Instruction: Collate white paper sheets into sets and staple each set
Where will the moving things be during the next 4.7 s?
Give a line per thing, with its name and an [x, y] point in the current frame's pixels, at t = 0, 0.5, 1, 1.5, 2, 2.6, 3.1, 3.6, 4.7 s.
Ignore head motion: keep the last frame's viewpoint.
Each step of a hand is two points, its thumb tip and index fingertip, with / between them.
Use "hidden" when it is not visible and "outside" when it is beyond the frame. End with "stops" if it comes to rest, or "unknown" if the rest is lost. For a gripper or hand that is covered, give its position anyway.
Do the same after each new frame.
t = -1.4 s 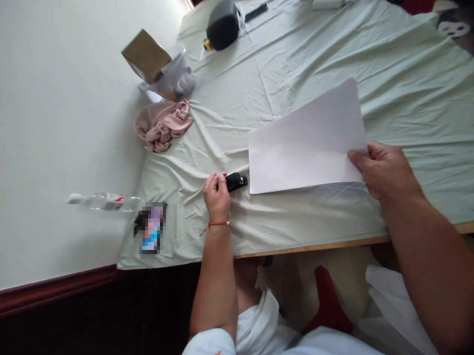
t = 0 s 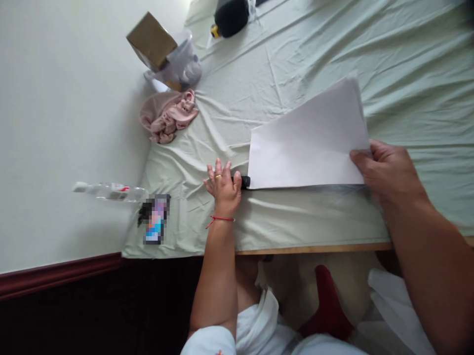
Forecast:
stack of white paper sheets: [308, 142] [332, 116] [340, 129] [344, 132] [335, 131] [338, 132] [332, 132] [340, 126] [317, 110]
black stapler: [234, 183] [224, 180] stops
left hand: [237, 174]/[232, 163] [236, 165]/[234, 161] [270, 170]/[260, 167] [273, 170]/[264, 178] [277, 176]/[265, 180] [269, 172]/[260, 176] [262, 170]/[259, 176] [273, 175]/[263, 181] [250, 174]/[239, 171]
right hand: [349, 153]/[343, 151] [376, 139]/[378, 129] [389, 144]/[386, 140] [387, 146]/[377, 145] [377, 147]/[370, 143] [380, 147]/[372, 143] [378, 148]/[374, 145] [382, 145]/[383, 142] [379, 154]/[383, 140]

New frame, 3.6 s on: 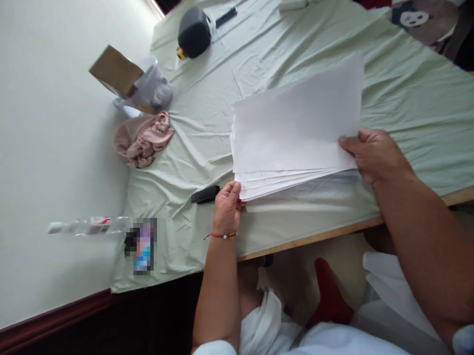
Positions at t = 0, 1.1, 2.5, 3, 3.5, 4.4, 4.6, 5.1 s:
stack of white paper sheets: [296, 130] [270, 122] hidden [284, 155] [271, 147] [267, 147] [273, 159] [268, 155]
left hand: [247, 183]/[241, 189] [225, 186]/[215, 185] unknown
right hand: [335, 141]/[335, 139] [329, 151]/[329, 138] unknown

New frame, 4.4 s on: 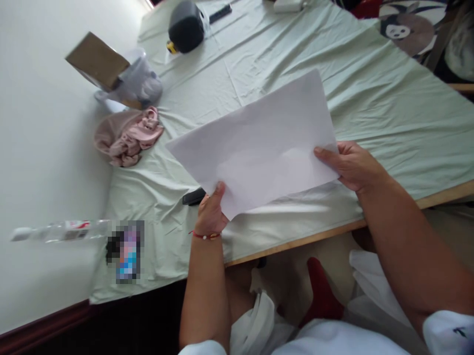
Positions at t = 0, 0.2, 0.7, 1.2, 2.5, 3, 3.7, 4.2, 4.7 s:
stack of white paper sheets: [263, 148] [269, 159] [264, 156] [267, 160] [263, 149] [262, 156] [265, 150] stops
black stapler: [195, 197] [195, 197] [195, 197] [195, 197] [195, 197] [198, 198] [201, 197] [203, 197] [206, 197]
left hand: [225, 180]/[224, 177] [229, 184]/[227, 180] [226, 180]/[223, 179] [227, 179]/[229, 177] [187, 192]/[191, 187] [199, 193]/[199, 186] [204, 193]/[204, 187] [206, 194]/[206, 188] [211, 193]/[211, 188]
right hand: [313, 148]/[312, 155] [320, 140]/[316, 144] [314, 152]/[311, 154] [309, 162]/[309, 161] [300, 157]/[300, 152] [296, 161]/[296, 160] stops

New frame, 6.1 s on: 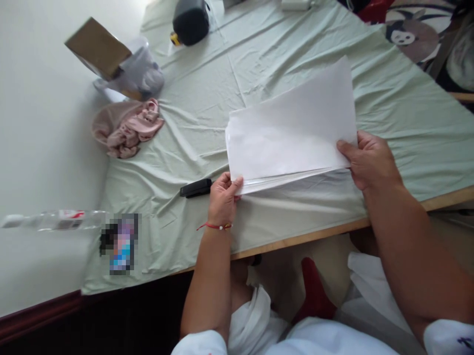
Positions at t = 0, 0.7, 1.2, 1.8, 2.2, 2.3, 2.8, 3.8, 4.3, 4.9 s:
stack of white paper sheets: [292, 130] [294, 127] [290, 128] [285, 140] [282, 135] [278, 123] [279, 173] [281, 157] [285, 175] [283, 172]
left hand: [244, 174]/[238, 178] [237, 171]/[234, 184] [223, 166]/[231, 176] [227, 169]/[230, 173] [233, 178]/[223, 172] [226, 181]/[209, 174] [220, 188]/[207, 178] [237, 197]/[226, 182] [238, 201]/[230, 195] [238, 195]/[235, 190]
right hand: [333, 142]/[333, 135] [334, 141]/[336, 132] [328, 141]/[333, 136] [326, 142]/[329, 145] [328, 151]/[326, 140] [328, 155]/[327, 137] [320, 163]/[318, 160] [322, 178]/[321, 158] [321, 172]/[329, 161] [310, 173]/[314, 164]

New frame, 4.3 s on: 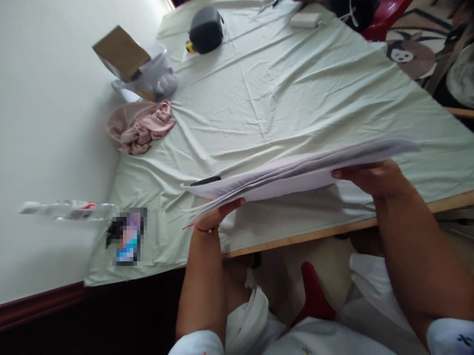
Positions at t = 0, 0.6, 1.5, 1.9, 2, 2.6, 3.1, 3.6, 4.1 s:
stack of white paper sheets: [293, 176] [290, 173] [286, 166] [291, 156] [283, 151] [282, 135] [289, 165] [279, 146] [278, 146]
left hand: [246, 199]/[239, 193] [247, 193]/[242, 188] [242, 193]/[235, 183] [244, 186]/[240, 184] [244, 183]/[238, 177] [241, 184]/[232, 169] [243, 188]/[237, 183] [243, 180]/[235, 169] [238, 174]/[234, 169]
right hand: [327, 173]/[334, 164] [316, 174]/[319, 167] [318, 177]/[323, 163] [315, 168]/[319, 161] [316, 165]/[318, 163] [322, 159]/[322, 154] [317, 166]/[321, 158] [317, 159]/[318, 154] [321, 157]/[323, 151]

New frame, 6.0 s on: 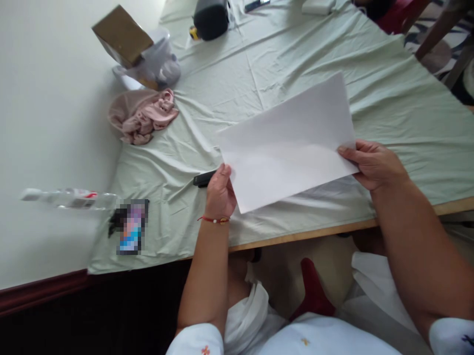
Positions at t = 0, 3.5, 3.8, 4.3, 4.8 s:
stack of white paper sheets: [289, 148] [280, 149] [278, 150] [281, 145] [280, 145]
black stapler: [206, 178] [206, 178] [213, 178] [217, 185] [216, 182]
left hand: [232, 162]/[235, 163] [190, 170]/[199, 165] [218, 173]/[221, 170] [226, 179]/[228, 176] [226, 178]/[229, 175]
right hand: [335, 150]/[337, 145] [315, 154]/[315, 150] [310, 153]/[311, 152] stops

